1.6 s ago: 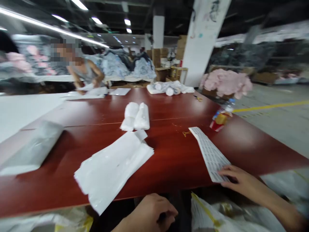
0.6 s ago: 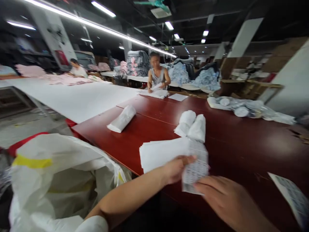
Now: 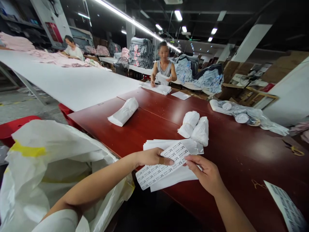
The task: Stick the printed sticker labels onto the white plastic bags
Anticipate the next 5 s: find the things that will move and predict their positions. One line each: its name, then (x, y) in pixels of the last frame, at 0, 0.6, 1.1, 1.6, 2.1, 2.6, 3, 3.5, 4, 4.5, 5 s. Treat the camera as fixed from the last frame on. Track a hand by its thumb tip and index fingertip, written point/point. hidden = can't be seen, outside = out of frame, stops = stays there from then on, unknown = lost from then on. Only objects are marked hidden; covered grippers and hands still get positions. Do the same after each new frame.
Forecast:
printed sticker label sheet: (163, 164) (155, 181) (163, 190) (162, 192) (178, 201) (175, 196) (185, 207) (198, 207) (167, 180) (170, 199) (172, 198)
fanned stack of white plastic bags: (173, 165) (173, 165) (173, 165) (173, 165) (173, 165) (173, 165) (173, 165) (170, 159) (171, 152) stops
small printed sticker label: hidden hidden hidden hidden (213, 170) (205, 170) (199, 171) hidden hidden hidden hidden
small printed sticker label: hidden hidden hidden hidden hidden hidden hidden hidden hidden (213, 162) (200, 164)
left hand: (176, 166)/(173, 167) (180, 164)/(176, 172) (189, 166)/(181, 175) (190, 171)/(176, 178) (195, 193)/(195, 194) (193, 189)/(189, 188) (196, 202)/(192, 196) (203, 200)/(202, 197) (190, 160)/(185, 170) (190, 189)/(185, 188) (190, 190)/(185, 188)
right hand: (187, 163)/(184, 160) (183, 170)/(181, 164) (198, 191)/(193, 184) (195, 187)/(192, 184) (218, 168)/(218, 168) (202, 169)/(200, 164) (202, 165)/(200, 166) (156, 151)/(157, 152) (193, 172)/(189, 165) (216, 162)/(217, 163) (199, 165)/(196, 160)

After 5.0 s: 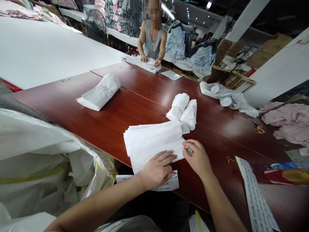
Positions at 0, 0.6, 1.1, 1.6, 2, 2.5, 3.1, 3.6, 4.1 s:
printed sticker label sheet: (157, 184) (167, 190) (152, 173) (150, 174) (164, 178) (169, 187) (167, 189) (165, 192) (166, 193)
fanned stack of white plastic bags: (154, 144) (148, 147) (154, 141) (154, 141) (154, 141) (154, 141) (141, 149) (154, 153) (152, 152)
left hand: (175, 175)/(171, 173) (176, 178)/(174, 171) (173, 155)/(171, 159) (174, 152)/(169, 160) (176, 167)/(174, 167) (175, 178)/(173, 172) (174, 179)/(171, 173) (172, 183)/(172, 176) (172, 184)/(171, 179)
right hand: (186, 149)/(183, 145) (152, 154)/(149, 146) (188, 130)/(187, 129) (176, 161)/(172, 151) (192, 161)/(192, 161) (183, 150)/(185, 146) (156, 152)/(158, 153) (177, 153)/(179, 156) (179, 155)/(178, 156)

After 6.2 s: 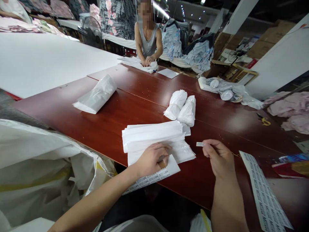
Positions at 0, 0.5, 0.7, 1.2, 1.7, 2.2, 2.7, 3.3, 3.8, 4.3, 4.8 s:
printed sticker label sheet: (152, 177) (158, 178) (157, 179) (157, 188) (145, 170) (169, 180) (163, 173) (153, 173) (152, 177) (156, 196) (151, 176)
small printed sticker label: (200, 144) (186, 147) (185, 146) hidden hidden hidden hidden hidden hidden hidden hidden
left hand: (166, 159)/(168, 161) (167, 164)/(168, 166) (167, 164)/(168, 166) (171, 174)/(172, 172) (162, 139)/(158, 147) (168, 151)/(165, 149) (167, 145)/(162, 152) (167, 148)/(162, 155) (168, 155)/(165, 159) (175, 180)/(175, 178) (165, 147)/(160, 155)
right hand: (204, 145)/(202, 144) (184, 147)/(187, 146) (185, 146)/(183, 143) (144, 149)/(143, 144) (176, 152)/(166, 144) (178, 152)/(171, 146) (176, 152)/(172, 150) (192, 149)/(192, 148) (189, 150)/(186, 146) (139, 152)/(139, 148) (170, 156)/(166, 153)

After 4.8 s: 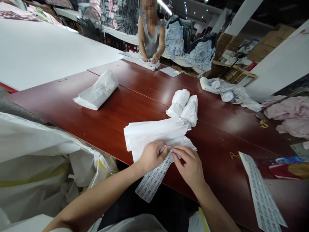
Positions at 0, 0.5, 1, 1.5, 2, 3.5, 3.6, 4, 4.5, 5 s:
printed sticker label sheet: (154, 176) (156, 176) (155, 179) (162, 189) (156, 177) (166, 189) (166, 193) (164, 176) (160, 178) (167, 178)
left hand: (170, 147)/(164, 155) (171, 151)/(167, 157) (173, 159)/(171, 161) (179, 176)/(179, 175) (171, 148)/(163, 157) (179, 179)/(174, 174) (180, 178)/(177, 175) (178, 159)/(175, 163) (174, 147)/(165, 155) (174, 151)/(173, 155)
right hand: (174, 156)/(170, 153) (195, 145)/(194, 145) (190, 146)/(186, 143) (147, 142)/(146, 138) (172, 153)/(169, 151) (177, 146)/(176, 144) (152, 156)/(151, 147) (175, 131)/(174, 131) (173, 151)/(171, 149) (194, 145)/(192, 146)

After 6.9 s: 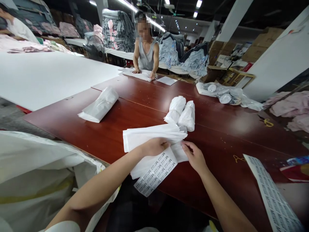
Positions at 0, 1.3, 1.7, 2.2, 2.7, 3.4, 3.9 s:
printed sticker label sheet: (155, 172) (176, 161) (168, 182) (164, 174) (164, 175) (163, 204) (159, 173)
left hand: (172, 144)/(167, 150) (175, 142)/(173, 148) (178, 162)/(179, 162) (169, 153)/(170, 154) (168, 152)/(166, 158) (176, 180)/(178, 177) (165, 148)/(162, 154)
right hand: (183, 147)/(181, 144) (191, 148)/(189, 147) (192, 143)/(190, 143) (180, 148)/(182, 149) (179, 149)/(178, 146) (136, 151)/(137, 149) (166, 155)/(166, 156)

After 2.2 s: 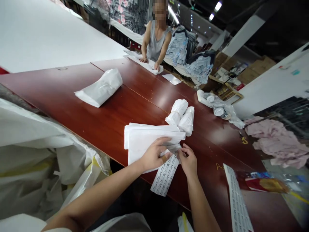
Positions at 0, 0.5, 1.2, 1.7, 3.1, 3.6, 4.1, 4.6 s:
printed sticker label sheet: (165, 175) (164, 176) (157, 200) (158, 172) (148, 181) (149, 192) (153, 177) (152, 173)
left hand: (172, 156)/(172, 156) (172, 155)/(168, 159) (173, 181)/(174, 177) (168, 150)/(163, 154) (167, 164)/(167, 164) (168, 174)/(164, 170) (165, 148)/(164, 154) (167, 150)/(159, 159)
right hand: (179, 151)/(180, 152) (178, 152)/(177, 149) (139, 148)/(139, 145) (167, 156)/(166, 156) (177, 145)/(174, 144) (148, 148)/(150, 148) (181, 143)/(177, 145) (164, 158)/(163, 155)

